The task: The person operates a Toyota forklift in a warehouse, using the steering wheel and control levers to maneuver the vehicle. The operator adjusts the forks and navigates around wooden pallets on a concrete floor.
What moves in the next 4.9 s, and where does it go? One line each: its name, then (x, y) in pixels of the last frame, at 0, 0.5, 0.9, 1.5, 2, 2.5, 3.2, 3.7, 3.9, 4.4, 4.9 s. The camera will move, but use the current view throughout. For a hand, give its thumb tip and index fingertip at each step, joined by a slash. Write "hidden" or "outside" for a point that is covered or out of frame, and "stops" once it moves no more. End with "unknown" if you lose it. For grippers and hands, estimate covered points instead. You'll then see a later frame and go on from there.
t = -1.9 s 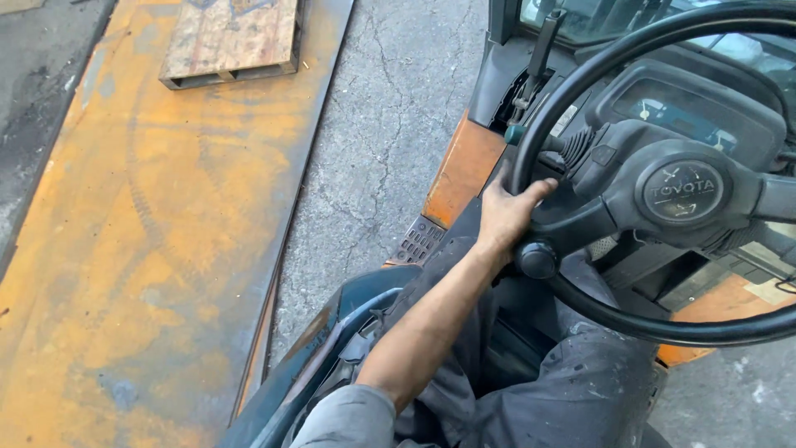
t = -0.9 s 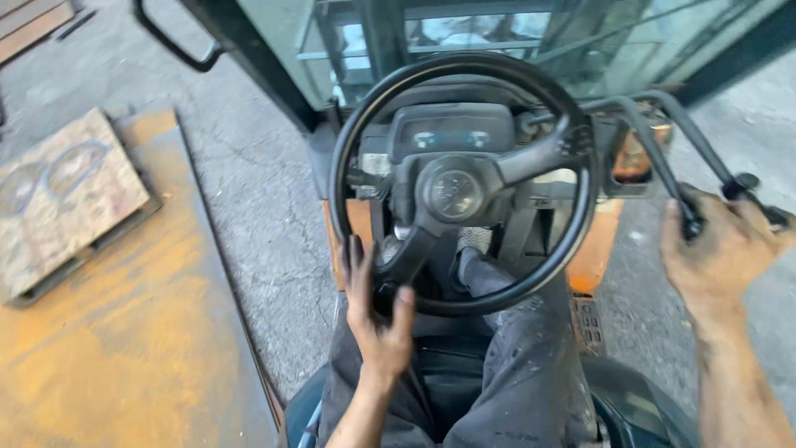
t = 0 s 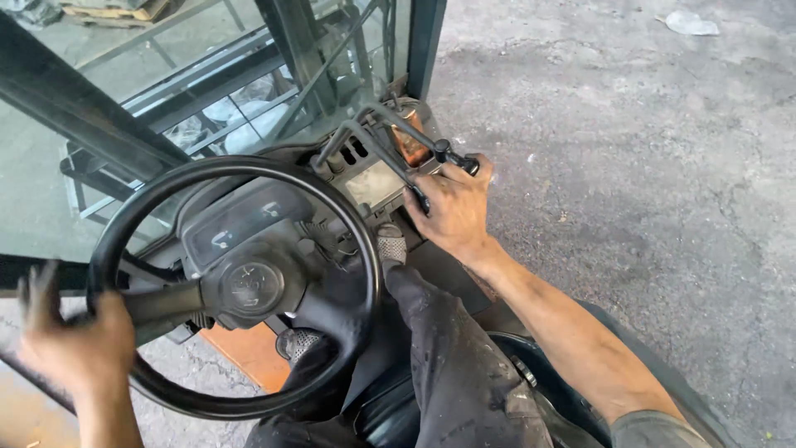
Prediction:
black steering wheel: (241, 286) (240, 287) (234, 284) (232, 292) (234, 283) (226, 273) (227, 271) (227, 266) (222, 269) (221, 271) (214, 279)
left hand: (111, 290)/(82, 263) (319, 374)/(315, 343) (186, 384)/(183, 356) (251, 165)/(226, 128) (373, 301)/(374, 276) (115, 194)/(106, 177) (99, 253)/(82, 232) (280, 354)/(280, 347) (252, 361)/(251, 357) (102, 329)/(100, 323) (54, 261)/(53, 253)
right hand: (406, 189)/(411, 178) (409, 191)/(414, 178) (401, 190)/(408, 178) (394, 199)/(400, 185) (398, 197)/(405, 189) (398, 201)/(403, 191) (407, 199)/(416, 194) (414, 198)/(422, 192) (414, 198)/(422, 189) (408, 199)/(410, 190) (416, 204)/(416, 194)

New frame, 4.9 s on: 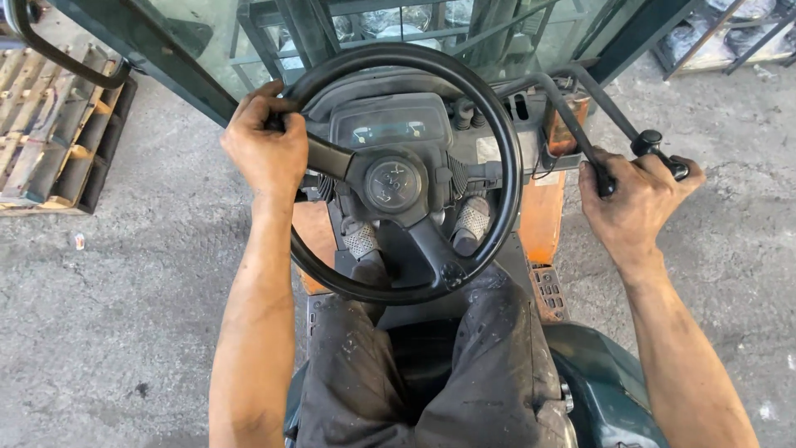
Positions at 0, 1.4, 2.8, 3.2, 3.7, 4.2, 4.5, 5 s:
shorter black lift lever: (573, 126) (581, 120) (575, 119) (578, 122) (576, 104) (578, 80) (580, 71) (580, 67)
longer black tilt lever: (618, 118) (584, 132) (681, 126) (659, 145) (623, 165) (617, 186) stops
left hand: (283, 113)/(286, 106) (311, 246)/(313, 238) (294, 191)/(284, 199) (292, 192)/(283, 201) (293, 199)/(284, 203) (295, 201)/(286, 206) stops
right hand: (593, 176)/(597, 167) (609, 175)/(612, 169) (593, 162)/(597, 159) (594, 167)/(599, 163) (601, 150)/(605, 143) (605, 114)/(615, 113) (614, 100)/(614, 96) (621, 96)/(622, 90)

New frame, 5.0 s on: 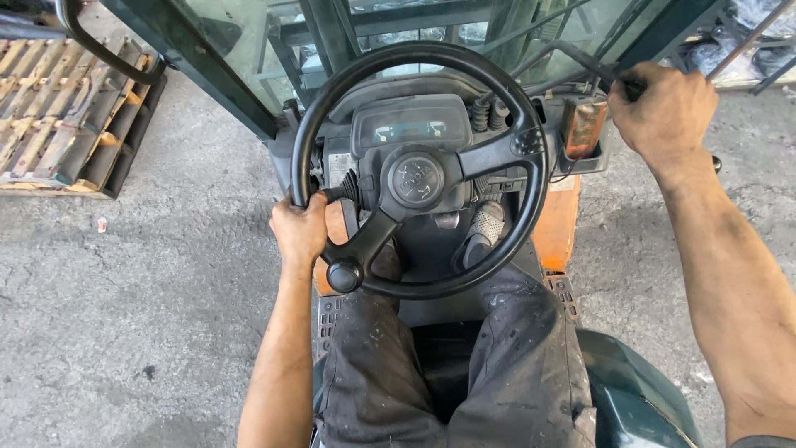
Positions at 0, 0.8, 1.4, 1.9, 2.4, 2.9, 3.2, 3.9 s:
shorter black lift lever: (590, 65) (589, 69) (593, 71) (590, 79) (585, 88) (573, 169) stops
left hand: (319, 192)/(311, 200) (322, 188)/(311, 205) (321, 187)/(308, 206) (319, 189)/(306, 210) (318, 190)/(307, 209) (315, 199)/(306, 211) (314, 201)/(304, 210) (317, 209)/(304, 202)
right hand: (629, 90)/(630, 85) (627, 93)/(627, 85) (628, 103)/(629, 94) (618, 111)/(621, 107) (614, 124)/(613, 116) (585, 216)/(594, 204) (590, 220)/(597, 209) (586, 224)/(595, 213)

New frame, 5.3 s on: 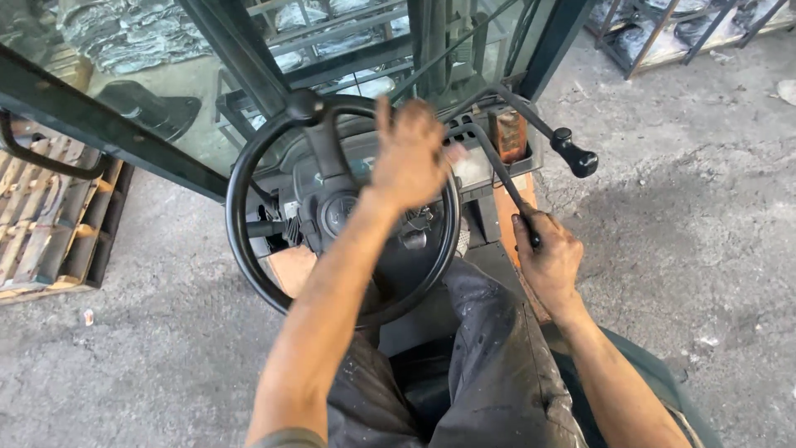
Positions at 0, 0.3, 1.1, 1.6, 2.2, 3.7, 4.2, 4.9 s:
black steering wheel: (343, 212) (356, 207) (357, 200) (347, 198) (351, 204) (358, 190) (354, 198) (369, 196)
shorter black lift lever: (502, 174) (511, 156) (513, 127) (509, 127) (513, 125) (529, 116) (520, 120) (530, 103)
longer black tilt lever: (537, 122) (537, 122) (539, 112) (535, 113) (540, 111) (559, 100) (549, 104) (563, 99)
left hand: (462, 171)/(440, 136) (374, 325)/(359, 261) (512, 223)/(474, 209) (465, 121)/(434, 113) (327, 269)/(282, 235) (282, 239)/(278, 211) (459, 263)/(459, 245) (278, 193)/(233, 167)
right hand: (516, 222)/(521, 207) (526, 187)/(534, 180) (536, 161)/(544, 160) (530, 167)/(539, 162) (538, 163)/(544, 162) (554, 162)/(563, 155) (548, 161)/(555, 155) (556, 136)/(564, 133)

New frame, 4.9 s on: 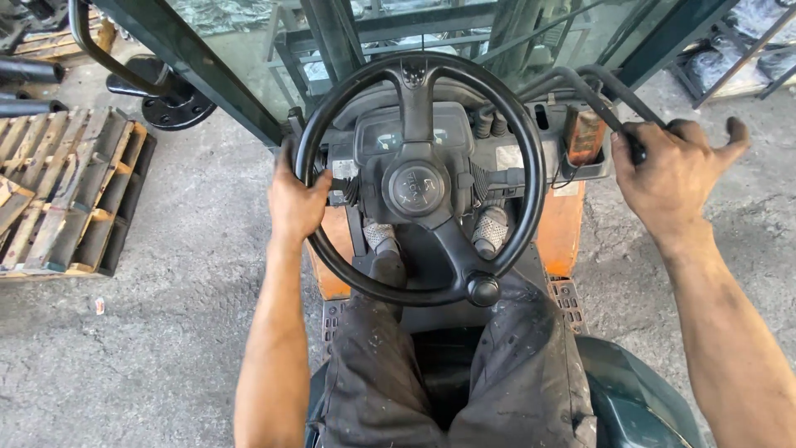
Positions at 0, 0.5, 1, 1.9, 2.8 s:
shorter black lift lever: (601, 107) (593, 81) (598, 80) (599, 77) (609, 77)
longer black tilt lever: (639, 106) (667, 134) (667, 134) (667, 134) hidden
left hand: (327, 172)/(286, 140) (322, 179)/(312, 186) (322, 179)/(312, 187) (322, 180)/(312, 189) (329, 182)/(319, 188)
right hand: (625, 145)/(633, 143) (636, 117)/(643, 125) (637, 113)/(644, 120) (639, 109)/(645, 117) (647, 108)/(656, 113)

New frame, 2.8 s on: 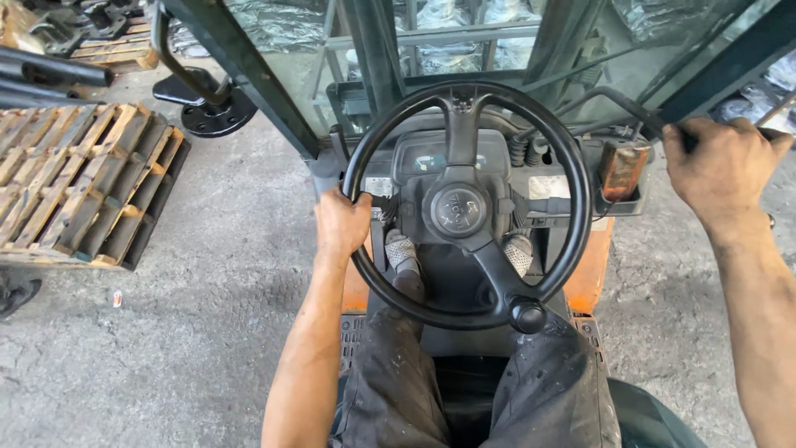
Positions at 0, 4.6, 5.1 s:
black steering wheel: (460, 209) (473, 196) (473, 195)
shorter black lift lever: (637, 111) (626, 171) (626, 171)

